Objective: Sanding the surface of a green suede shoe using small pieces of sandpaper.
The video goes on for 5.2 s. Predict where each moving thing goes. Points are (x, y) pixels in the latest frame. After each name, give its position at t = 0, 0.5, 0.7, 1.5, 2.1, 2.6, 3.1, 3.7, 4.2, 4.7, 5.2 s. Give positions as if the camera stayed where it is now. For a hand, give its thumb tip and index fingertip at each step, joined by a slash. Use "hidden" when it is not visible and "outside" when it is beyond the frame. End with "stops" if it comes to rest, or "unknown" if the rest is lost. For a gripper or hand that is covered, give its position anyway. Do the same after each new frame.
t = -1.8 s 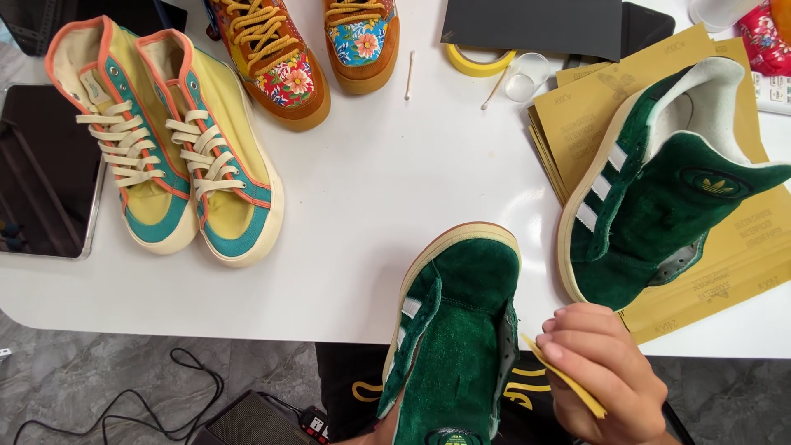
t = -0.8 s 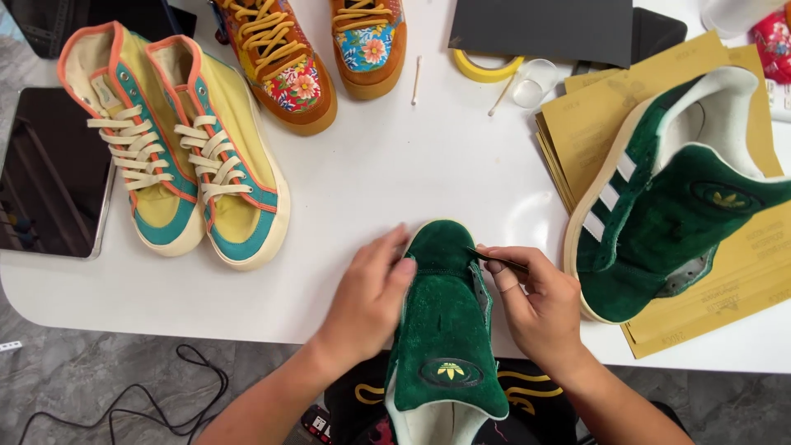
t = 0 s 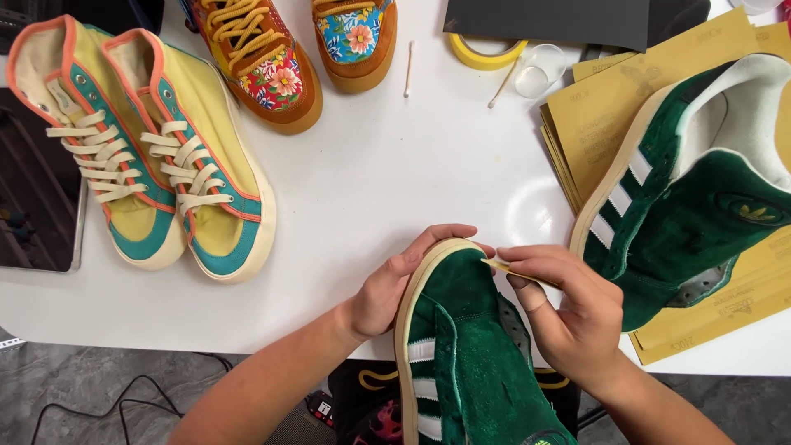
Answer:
green suede shoe: (476, 361) (472, 371) (469, 373) (472, 378) (466, 387) (458, 381) (459, 380) (460, 380) (459, 376) stops
small folded piece of sandpaper: (507, 269) (477, 300) (480, 262) (515, 301) (472, 315) (469, 318) (470, 314) (475, 312) (478, 299) (549, 293) (543, 292)
left hand: (418, 245)/(471, 230) (417, 253)/(487, 232) (417, 254)/(487, 232) (430, 284)/(494, 245) (439, 302)/(492, 239) (435, 297)/(484, 234) (436, 293)/(484, 233) (440, 296)/(486, 234) (438, 293)/(482, 232) (437, 290)/(484, 229) (437, 285)/(481, 227)
right hand: (518, 275)/(515, 260) (489, 293)/(473, 271) (489, 292)/(469, 273) (505, 291)/(488, 270) (490, 338)/(465, 319) (494, 335)/(461, 319) (498, 335)/(460, 318) (501, 338)/(466, 317) (494, 331)/(463, 312) (536, 301)/(540, 276) (529, 302)/(535, 289)

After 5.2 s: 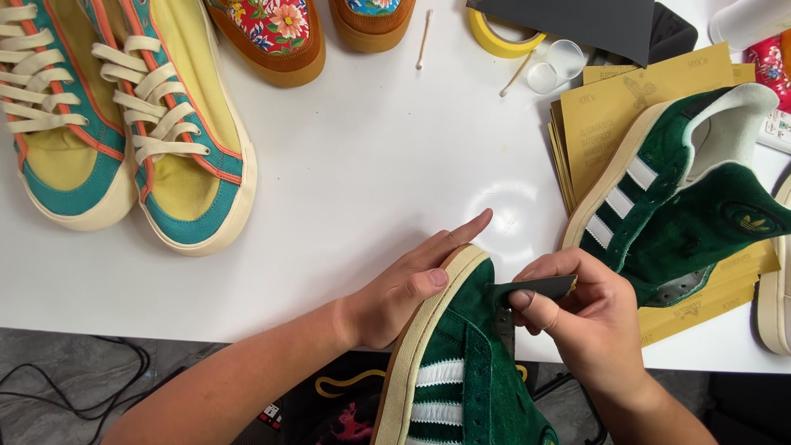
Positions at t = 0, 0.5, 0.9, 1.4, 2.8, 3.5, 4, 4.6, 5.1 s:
small folded piece of sandpaper: (536, 289) (555, 288) (481, 319) (476, 311) (483, 304) (485, 312) (520, 297) (484, 323) (503, 303)
left hand: (443, 273)/(484, 216) (442, 280)/(482, 216) (439, 281)/(481, 216) (436, 277)/(477, 216) (442, 278)/(484, 220) (443, 278)/(487, 224) (435, 264)/(481, 219) (434, 259)/(485, 242) (431, 259)/(483, 247)
right hand: (522, 298)/(527, 285) (541, 302)/(564, 274) (484, 313)/(475, 298) (477, 320)/(452, 312) (472, 326)/(457, 306) (479, 318)/(470, 306) (511, 301)/(512, 282) (494, 312)/(487, 277) (509, 299)/(520, 278)

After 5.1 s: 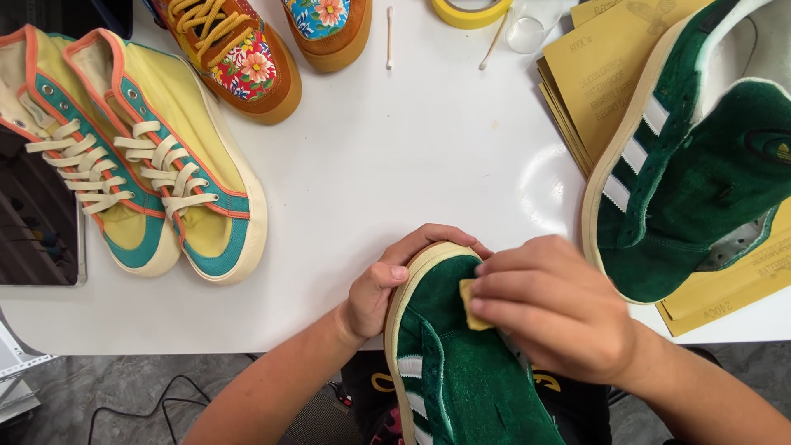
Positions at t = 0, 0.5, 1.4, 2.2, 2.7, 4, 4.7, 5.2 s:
small folded piece of sandpaper: (473, 305) (472, 316) (456, 321) (467, 310) (484, 296) (494, 304) (473, 303) (461, 307)
left hand: (403, 271)/(470, 244) (410, 263)/(467, 243) (408, 269)/(463, 248) (408, 267)/(465, 251) (409, 270)/(464, 249) (416, 309)/(463, 249) (419, 305)/(467, 250) (412, 290)/(461, 250)
right hand: (486, 298)/(482, 278) (472, 358)/(464, 339) (467, 349)/(457, 329) (468, 350)/(461, 332) (482, 320)/(484, 302) (513, 303)/(503, 278) (483, 327)/(459, 302) (471, 313)/(453, 292)

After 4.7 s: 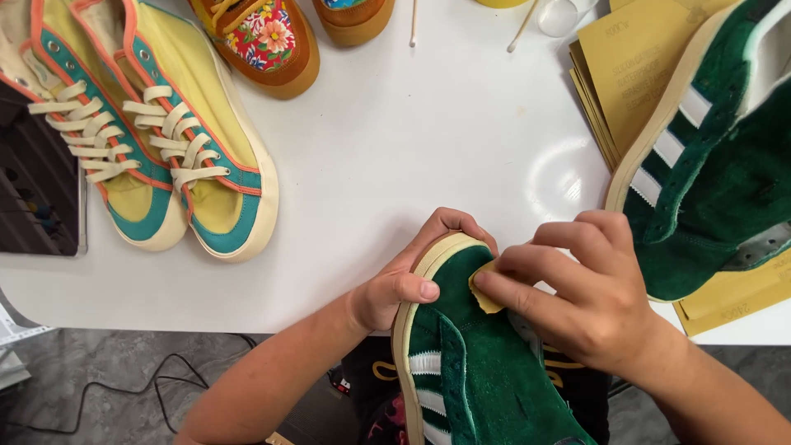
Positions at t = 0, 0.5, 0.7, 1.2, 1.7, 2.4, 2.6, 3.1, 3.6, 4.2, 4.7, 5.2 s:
green suede shoe: (480, 361) (472, 361) (477, 358) (476, 358) (477, 362) (472, 364) (469, 365) (476, 361) (477, 359) (468, 357) (466, 368) (472, 377)
small folded piece of sandpaper: (486, 288) (473, 291) (467, 307) (460, 315) (467, 287) (515, 261) (522, 254) (493, 290) hidden hidden (534, 256) (477, 296)
left hand: (430, 288)/(480, 234) (423, 273)/(474, 233) (425, 268)/(476, 233) (425, 265)/(479, 237) (429, 258)/(487, 238) (427, 256)/(483, 236) (425, 256)/(481, 239) (422, 249)/(474, 232) (425, 249)/(478, 233) (420, 251)/(473, 233) (421, 261)/(479, 239) (435, 276)/(482, 239)
right hand: (495, 313)/(471, 286) (483, 298)/(465, 276) (482, 315)/(457, 287) (475, 317)/(456, 292) (478, 307)/(451, 284) (516, 259)/(506, 240) (529, 258)/(521, 240) (502, 297)/(494, 277) (514, 303)/(464, 258) (502, 310)/(436, 277) (528, 281)/(468, 246) (500, 288)/(496, 268)

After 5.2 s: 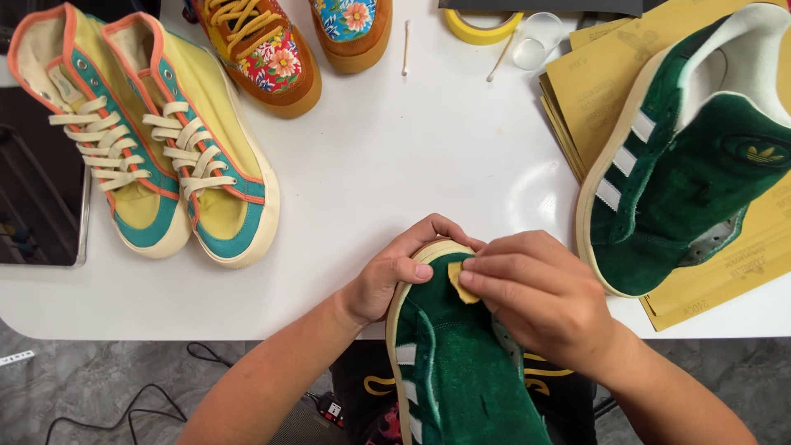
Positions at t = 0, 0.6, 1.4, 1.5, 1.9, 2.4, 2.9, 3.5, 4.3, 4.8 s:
green suede shoe: (460, 361) (445, 361) (440, 363) (441, 365) (442, 368) (444, 370) (448, 370) (439, 366) (445, 367) (448, 370)
small folded piece of sandpaper: (462, 283) (524, 290) (526, 328) (525, 322) (503, 320) (483, 335) (483, 347) (518, 315) (502, 328) (461, 340)
left hand: (426, 270)/(466, 243) (411, 271)/(453, 245) (409, 256)/(449, 247) (407, 258)/(445, 249) (407, 261)/(446, 254) (420, 259)/(452, 260) (424, 258)/(451, 262) (409, 245)/(426, 234) (441, 371)/(421, 341) (438, 369)/(423, 316)
right hand: (481, 277)/(477, 256) (514, 305)/(506, 289) (521, 324)/(519, 299) (516, 328)/(516, 306) (498, 326)/(495, 306) (487, 346)/(481, 317) (491, 352)/(488, 321) (522, 323)/(519, 303) (506, 332)/(493, 320) (473, 349)/(468, 318)

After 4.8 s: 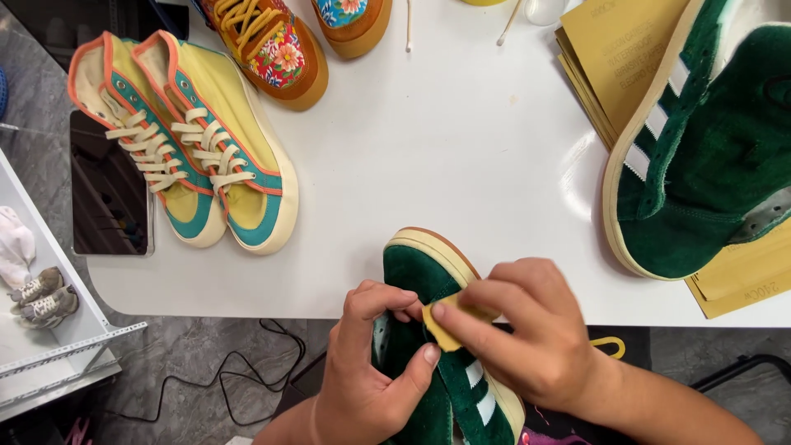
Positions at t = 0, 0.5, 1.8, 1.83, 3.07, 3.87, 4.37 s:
green suede shoe: (445, 352) (447, 352) (421, 353) (420, 351) (465, 334) (473, 336) (478, 337)
small folded piece of sandpaper: (445, 323) (451, 330) (505, 330) (504, 327) (470, 351) (479, 349) (484, 347)
left hand: (429, 351)/(409, 298) (432, 354)/(407, 311) (404, 434)/(366, 401) (412, 433)/(372, 398) (450, 433)/(464, 360) unknown
right hand: (462, 332)/(449, 301) (461, 348)/(446, 314) (496, 338)/(486, 316) (497, 337)/(487, 318) (483, 348)/(459, 338) (482, 381)/(469, 377) (486, 396)/(469, 383)

